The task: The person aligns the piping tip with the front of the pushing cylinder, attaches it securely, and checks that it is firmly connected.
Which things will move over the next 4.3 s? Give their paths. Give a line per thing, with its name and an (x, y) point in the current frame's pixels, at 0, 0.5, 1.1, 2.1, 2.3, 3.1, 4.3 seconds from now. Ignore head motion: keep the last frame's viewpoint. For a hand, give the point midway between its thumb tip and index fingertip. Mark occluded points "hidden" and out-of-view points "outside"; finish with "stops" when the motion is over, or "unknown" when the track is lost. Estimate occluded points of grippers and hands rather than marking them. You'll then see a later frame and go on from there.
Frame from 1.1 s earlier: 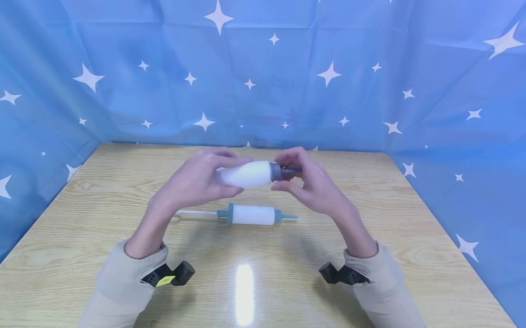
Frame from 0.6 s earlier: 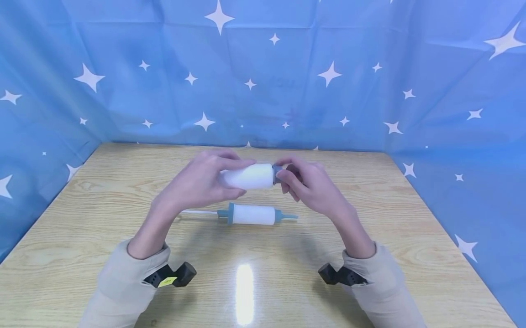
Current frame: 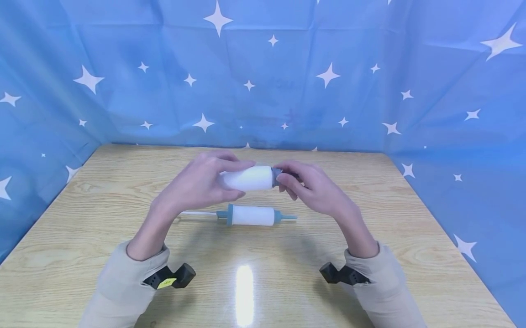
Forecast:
white piping cylinder with gray tip: (251, 179) (250, 178) (251, 176) (256, 164) (257, 164) (252, 178) (251, 187)
left hand: (254, 181) (254, 180) (257, 179) (253, 167) (245, 165) (243, 179) (243, 186)
right hand: (280, 175) (281, 179) (280, 174) (291, 166) (290, 164) (291, 182) (292, 192)

